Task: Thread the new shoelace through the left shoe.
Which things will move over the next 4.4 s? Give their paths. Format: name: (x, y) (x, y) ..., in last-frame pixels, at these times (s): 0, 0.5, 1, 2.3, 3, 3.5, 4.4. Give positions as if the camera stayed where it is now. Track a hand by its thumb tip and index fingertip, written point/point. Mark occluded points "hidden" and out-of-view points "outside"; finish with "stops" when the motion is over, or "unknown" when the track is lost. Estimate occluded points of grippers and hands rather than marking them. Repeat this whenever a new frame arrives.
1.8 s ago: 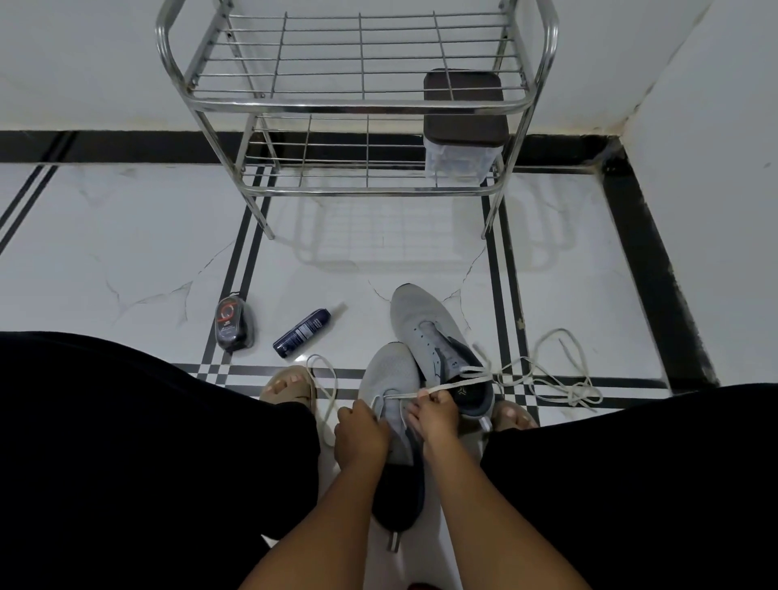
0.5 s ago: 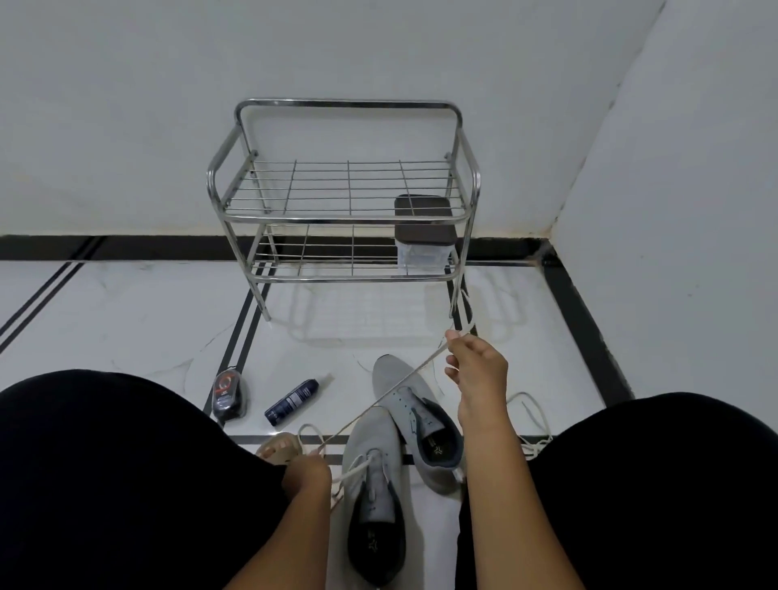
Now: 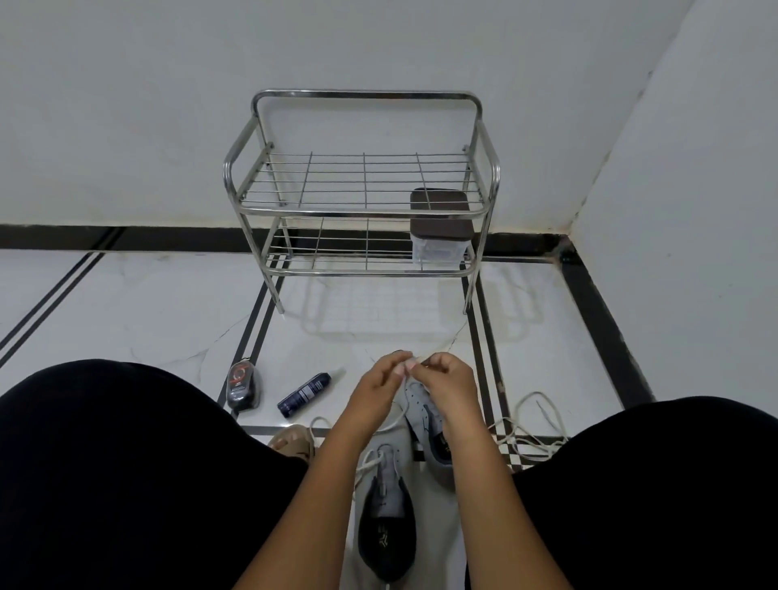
grey sneaker: (387, 493) (387, 493) (387, 493) (394, 483) (398, 483) (397, 480) (389, 480)
white shoelace: (399, 408) (405, 364) (385, 400) (350, 425) (355, 421) (355, 418) (389, 442)
left hand: (404, 366)/(414, 357) (381, 369)/(386, 376) (378, 388)/(393, 386) (383, 450)/(378, 450) (387, 452)/(384, 450) (384, 459)/(384, 450) (383, 466)/(340, 459)
right hand: (408, 360)/(418, 370) (434, 351)/(434, 350) (395, 391)/(397, 391) (400, 466)/(395, 465) (407, 474)/(398, 464) (391, 458)/(395, 462) (442, 411)/(439, 412)

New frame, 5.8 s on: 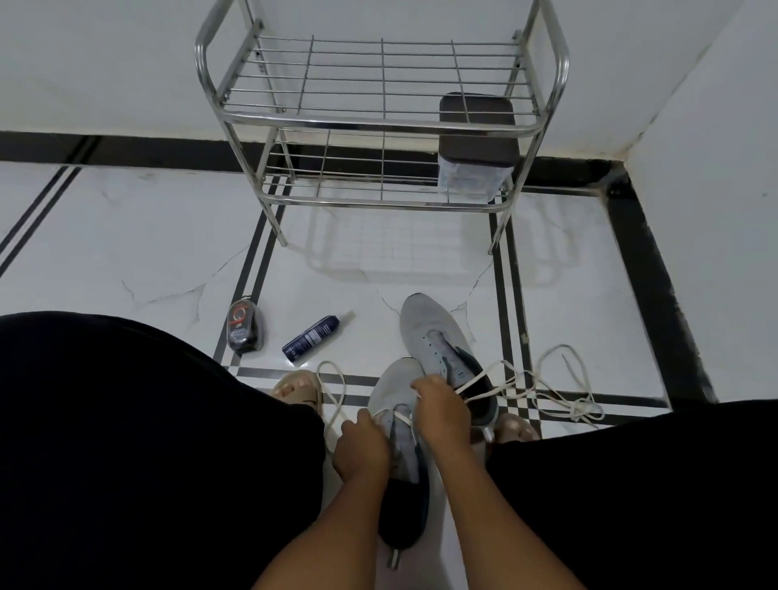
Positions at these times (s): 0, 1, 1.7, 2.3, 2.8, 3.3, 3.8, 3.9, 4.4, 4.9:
grey sneaker: (402, 453) (409, 434) (400, 447) (400, 446) (400, 443) (395, 441) (394, 568) stops
white shoelace: (407, 415) (411, 413) (406, 414) (403, 418) (411, 412) (412, 406) (424, 408) (382, 380) (418, 276) (445, 209)
left hand: (375, 412)/(369, 418) (388, 413)/(370, 419) (378, 430)/(367, 431) (363, 429)/(366, 434) (370, 416)/(370, 421) (369, 411)/(362, 410) (377, 360)/(372, 378) (380, 339)/(375, 358) (392, 174)/(378, 190) (384, 28)/(374, 67)
right hand: (418, 396)/(414, 390) (425, 412)/(428, 409) (416, 413)/(420, 412) (413, 411)/(415, 414) (418, 411)/(418, 412) (409, 402)/(423, 400) (440, 347)/(428, 357) (440, 328)/(423, 324) (434, 107)/(433, 110) outside

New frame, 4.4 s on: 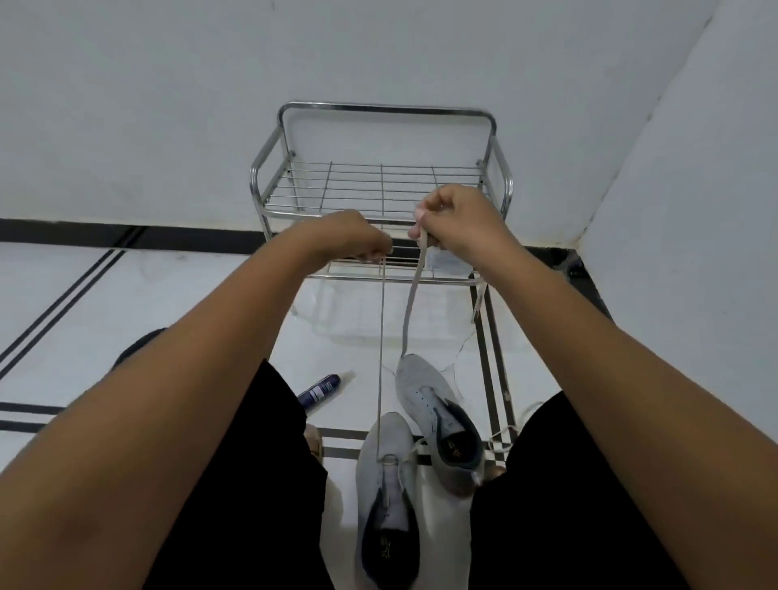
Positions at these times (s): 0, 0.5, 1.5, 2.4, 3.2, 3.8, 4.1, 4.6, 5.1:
grey sneaker: (389, 501) (389, 501) (389, 501) (389, 501) (389, 501) (389, 501) (389, 501) (392, 428) (386, 426)
white shoelace: (407, 316) (422, 268) (419, 266) (421, 270) (413, 272) (408, 344) (413, 434) (382, 413) (367, 424)
left hand: (389, 249)/(380, 259) (385, 172)/(380, 191) (428, 161)/(427, 162) (434, 157)/(435, 157) (422, 149)/(424, 147) (371, 234)/(374, 243) (345, 435)/(348, 436) (377, 461)/(374, 466) (367, 471)/(372, 472)
right hand: (415, 210)/(414, 212) (440, 158)/(440, 157) (434, 122)/(433, 121) (438, 129)/(433, 124) (434, 154)/(428, 149) (460, 262)/(451, 259) (407, 457)/(403, 466) (401, 445)/(400, 448) (397, 457)/(389, 464)

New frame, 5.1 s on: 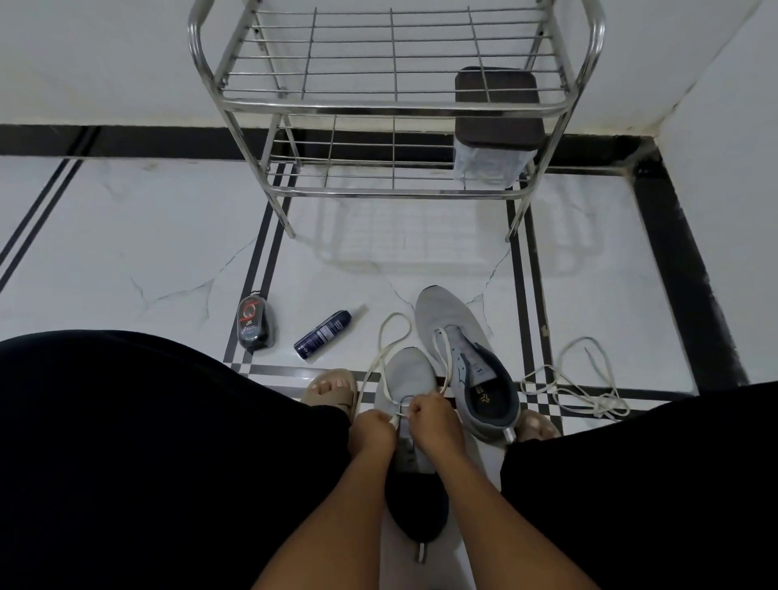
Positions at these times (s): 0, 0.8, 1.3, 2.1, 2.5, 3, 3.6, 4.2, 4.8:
white shoelace: (384, 371) (389, 377) (398, 396) (393, 409) (401, 408) (410, 408) (400, 386) (419, 407) (440, 347)
left hand: (386, 422)/(392, 420) (391, 422)/(399, 421) (264, 299)/(275, 297) (328, 376)/(348, 378) (370, 404)/(364, 402) (392, 393)/(384, 387) (392, 401)/(396, 395) (415, 359)/(427, 366) (410, 359)/(419, 376)
right hand: (419, 409)/(411, 416) (415, 418)/(415, 403) (450, 438)/(453, 432) (440, 432)/(440, 424) (444, 434)/(444, 424) (443, 433)/(444, 426) (433, 413)/(433, 430) (445, 393)/(435, 400) (472, 319)/(465, 321)

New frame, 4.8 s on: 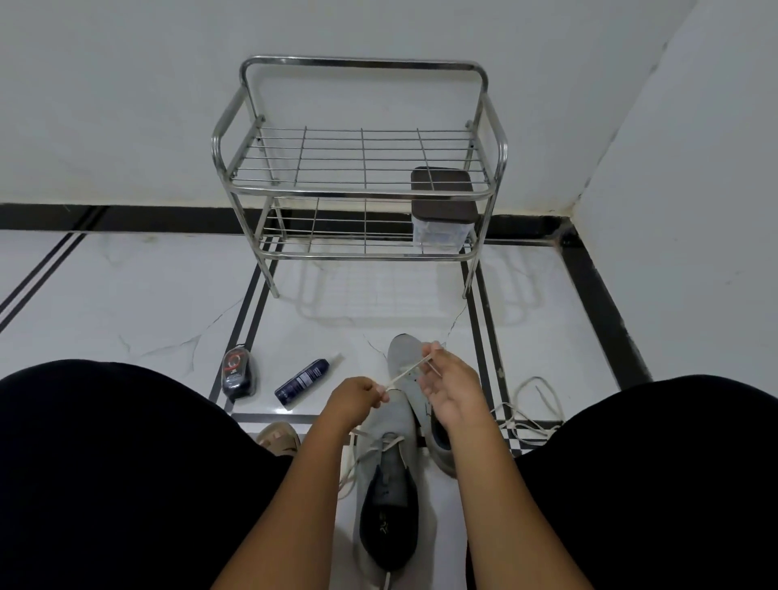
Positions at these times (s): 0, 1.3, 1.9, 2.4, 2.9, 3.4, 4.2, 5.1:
white shoelace: (404, 373) (388, 408) (376, 409) (390, 384) (384, 397) (391, 413) (353, 432) (355, 433)
left hand: (379, 387)/(387, 401) (355, 428)/(362, 431) (364, 423)/(370, 427) (381, 388)/(388, 396) (343, 412)/(355, 410) (396, 405)/(396, 412) (381, 445)/(386, 451) (388, 448)/(392, 455)
right hand: (428, 347)/(422, 349) (418, 424)/(413, 425) (402, 394)/(399, 397) (392, 378)/(390, 387) (422, 387)/(413, 388) (409, 402)/(403, 404) (412, 461)/(410, 464) (410, 459)/(404, 462)

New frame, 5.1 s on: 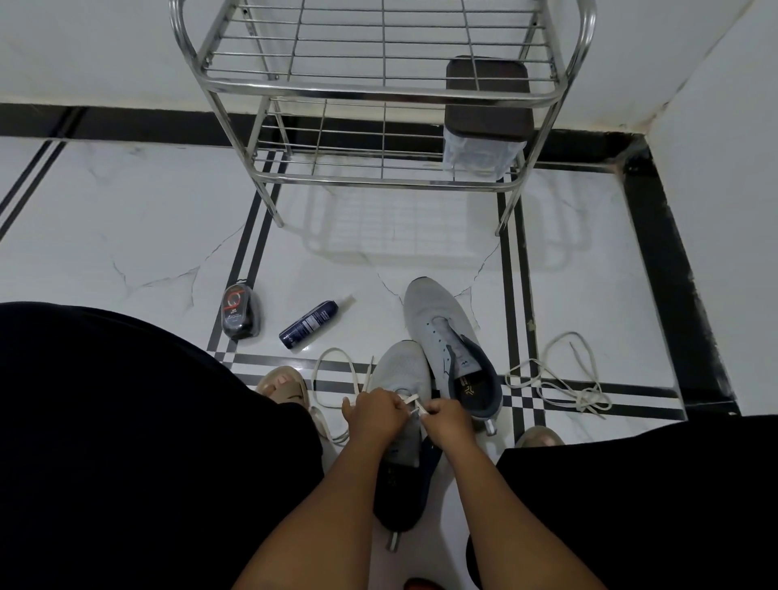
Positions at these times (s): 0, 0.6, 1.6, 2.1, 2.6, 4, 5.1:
white shoelace: (365, 387) (394, 400) (432, 393) (400, 397) (397, 396) (408, 397) (390, 396)
left hand: (399, 405)/(403, 410) (393, 409)/(370, 396) (377, 419)/(365, 415) (364, 402)/(372, 401) (371, 401)/(363, 405) (373, 412)/(378, 414) (365, 409)/(371, 412)
right hand: (422, 417)/(416, 418) (433, 403)/(427, 405) (543, 371)/(533, 362) (411, 397)/(416, 403) (410, 403)/(420, 409) (448, 352)/(438, 350) (393, 407)/(386, 412)

